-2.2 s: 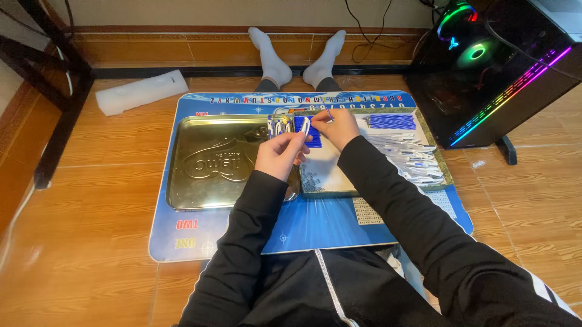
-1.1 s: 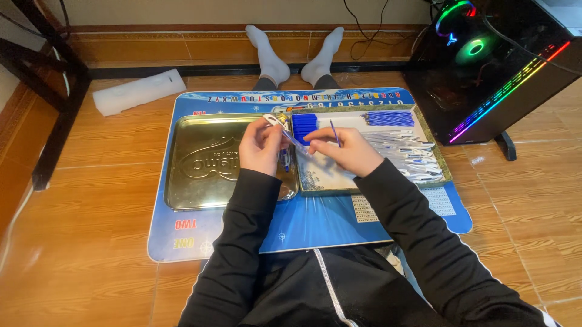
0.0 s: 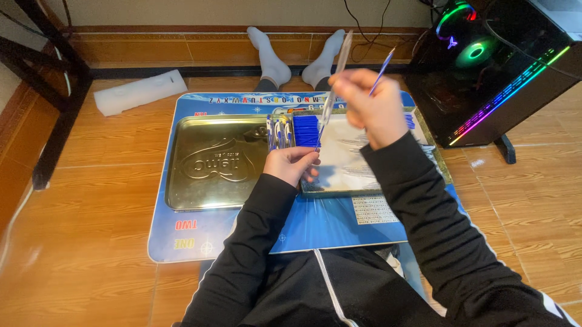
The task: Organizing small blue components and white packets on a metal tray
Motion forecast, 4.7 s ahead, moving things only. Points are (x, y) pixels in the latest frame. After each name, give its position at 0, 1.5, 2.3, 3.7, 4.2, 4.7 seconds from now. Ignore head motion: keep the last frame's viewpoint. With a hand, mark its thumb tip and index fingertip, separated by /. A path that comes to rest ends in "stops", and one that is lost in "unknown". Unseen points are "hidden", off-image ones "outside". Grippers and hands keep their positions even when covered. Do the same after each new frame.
clear pen with white clip: (335, 84) (389, 156) hidden hidden hidden hidden
thin blue ink refill: (381, 73) (396, 134) (373, 86) (339, 131) (356, 107) (364, 100)
thin blue ink refill: (321, 134) (307, 130) (321, 126) (300, 129) (319, 128) (379, 117)
left hand: (318, 156)/(317, 150) (307, 148)/(308, 146) (313, 155)/(311, 151) (302, 146)/(298, 145) (310, 152)/(309, 146) (308, 153)/(308, 150)
right hand: (334, 83)/(333, 78) (388, 155)/(387, 149) (334, 99)/(331, 92) (319, 131)/(316, 130) (323, 114)/(325, 107) (368, 105)/(366, 103)

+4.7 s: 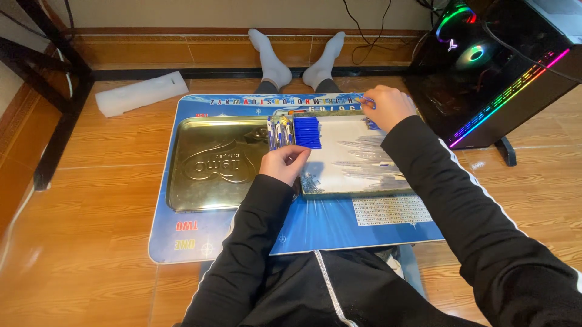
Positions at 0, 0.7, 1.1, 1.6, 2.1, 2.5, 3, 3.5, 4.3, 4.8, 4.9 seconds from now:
clear pen with white clip: hidden hidden hidden (270, 135) (270, 135) (269, 135) (274, 122) (325, 137) (314, 150) (304, 136) (304, 136)
thin blue ink refill: (364, 102) (376, 104) (378, 102) (380, 99) (382, 95) (377, 98) (372, 89) (373, 97) (349, 96) (336, 133) (336, 134)
left hand: (307, 154)/(308, 150) (306, 154)/(307, 151) (304, 153)/(305, 150) (263, 141)/(258, 136) (268, 148)/(256, 138) (268, 150)/(262, 146) (272, 139)/(268, 137) (320, 137)/(324, 133) (314, 133)/(306, 131) (297, 125)/(292, 125) (297, 124)/(291, 123)
right hand: (367, 107)/(366, 104) (384, 112)/(383, 112) (392, 119)/(391, 118) (393, 117)/(392, 117) (370, 107)/(370, 104) (367, 107)/(365, 105) (365, 96)/(354, 99) (335, 107)/(326, 106) (332, 106)/(335, 135) (317, 125)/(307, 126) (317, 125)/(306, 128)

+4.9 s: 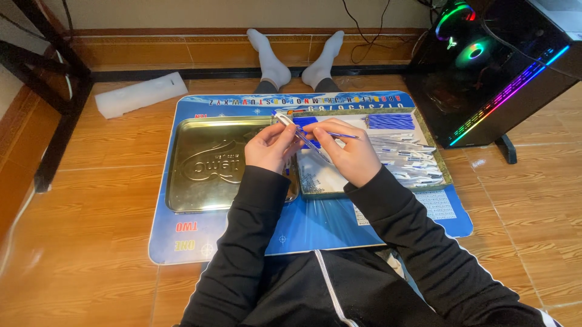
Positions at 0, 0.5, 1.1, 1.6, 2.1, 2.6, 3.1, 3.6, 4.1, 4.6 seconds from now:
clear pen with white clip: (303, 137) (304, 136) (301, 140) (309, 143) (313, 158) (311, 155) (311, 156) (308, 152) (291, 128) (313, 109)
thin blue ink refill: (335, 134) (338, 121) (360, 105) (353, 93) (361, 75) (337, 113) (319, 120) (312, 117) (317, 125) (343, 86)
blue plastic pen plunger: hidden hidden hidden (320, 121) (328, 115) (308, 120) hidden hidden hidden hidden
left hand: (296, 125)/(290, 124) (310, 130)/(300, 120) (314, 136)/(305, 125) (317, 145)/(310, 132) (321, 145)/(325, 143) (316, 144)/(321, 141) (315, 145)/(319, 141) (311, 141)/(310, 133) (266, 129)/(260, 121) (312, 153)/(310, 147)
right hand: (315, 126)/(304, 129) (328, 117)/(314, 119) (339, 110)/(318, 109) (326, 109)/(319, 105) (338, 93)/(328, 99) (320, 123)/(318, 119) (315, 134)/(312, 133) (314, 131)/(313, 131) (313, 132)/(307, 122) (312, 105)/(311, 103)

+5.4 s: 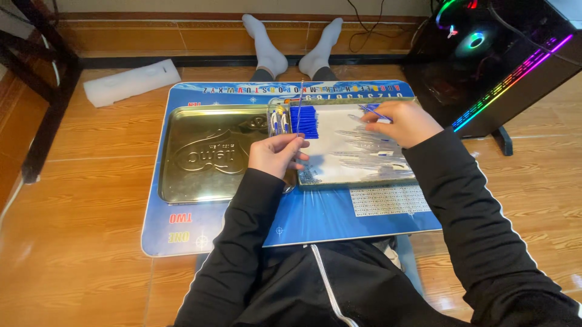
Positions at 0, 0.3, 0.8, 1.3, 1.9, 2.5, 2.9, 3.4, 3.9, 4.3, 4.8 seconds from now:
clear pen with white clip: (384, 124) (391, 141) hidden hidden hidden hidden hidden hidden hidden hidden hidden
clear pen with white clip: hidden hidden hidden hidden hidden hidden hidden hidden hidden (272, 129) (260, 122)
thin blue ink refill: (375, 113) (380, 122) (383, 125) (357, 84) (307, 158) (313, 155) (345, 104) (368, 77) (380, 100) (385, 103) (382, 79)
thin blue ink refill: (299, 109) (291, 105) (294, 107) (312, 122) (289, 106) (288, 105) (312, 125) (383, 101) hidden hidden hidden
left hand: (302, 140)/(302, 135) (296, 136)/(297, 134) (296, 137)/(295, 133) (308, 148)/(308, 143) (290, 136)/(292, 133) (291, 136)/(291, 134) (304, 149)/(302, 144) (276, 139)/(272, 132) (284, 148)/(279, 139) (274, 145)/(272, 142) (255, 137)/(249, 122)
right hand: (368, 128)/(370, 123) (376, 141)/(376, 135) (378, 146)/(378, 142) (324, 100)/(316, 95) (303, 179)/(303, 175) (306, 178)/(303, 173) (316, 108)/(311, 102) (370, 87)/(368, 84) (388, 104)/(386, 103) (391, 104)/(388, 104) (376, 91)/(377, 89)

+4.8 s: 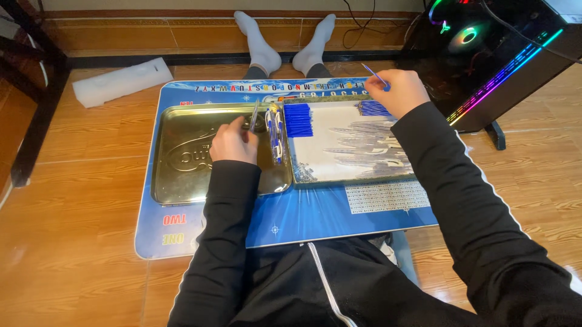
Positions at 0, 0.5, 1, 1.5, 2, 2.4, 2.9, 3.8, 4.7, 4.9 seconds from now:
clear pen with white clip: (253, 121) (273, 117) (285, 115) (287, 121) (290, 126) (288, 124) (298, 133) stops
thin blue ink refill: (375, 75) (365, 47) (325, 129) (324, 125) (325, 112) (339, 103) (336, 94) (330, 84) (295, 110) (303, 103)
left hand: (248, 136)/(242, 121) (264, 113)/(261, 105) (282, 113)/(279, 105) (285, 116)/(279, 109) (301, 123)/(292, 113) (302, 123)/(295, 113) (309, 134)/(302, 122) (303, 130)/(306, 137) (302, 132)/(306, 134) (305, 134)/(302, 125)
right hand: (369, 88)/(370, 85) (353, 66)/(335, 78) (302, 122)/(290, 118) (299, 119)/(290, 117) (309, 112)/(298, 112) (333, 91)/(312, 104) (313, 110)/(307, 108) (312, 98)/(311, 100) (301, 123)/(298, 122) (294, 115)/(295, 114)

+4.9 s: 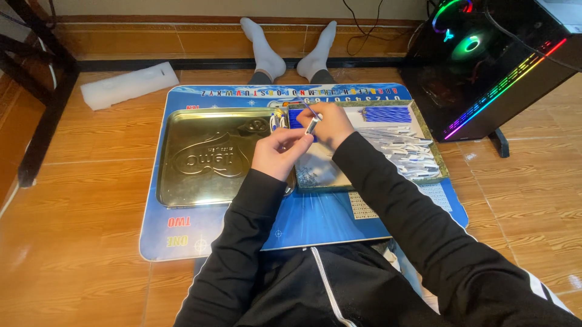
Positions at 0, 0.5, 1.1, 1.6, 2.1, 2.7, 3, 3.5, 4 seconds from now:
clear pen with white clip: (305, 139) (289, 128) (315, 112) (391, 45) (380, 145) (381, 155) hidden hidden hidden
thin blue ink refill: (308, 108) (333, 125) (340, 90) (439, 27) (381, 139) (387, 141) (377, 107) (355, 97) (377, 76)
left hand: (311, 139)/(307, 130) (282, 126)/(270, 108) (316, 150)/(314, 141) (312, 149)/(314, 140) (306, 144)/(305, 135) (306, 143)/(304, 137) (315, 151)/(312, 144) (319, 153)/(316, 143) (311, 152)/(308, 143)
right hand: (300, 120)/(300, 119) (315, 150)/(308, 135) (315, 109)/(316, 105) (393, 43)/(387, 43) (378, 152)/(378, 150) (380, 157)/(382, 150) (357, 114)/(349, 108) (332, 106)/(327, 95) (347, 89)/(341, 84)

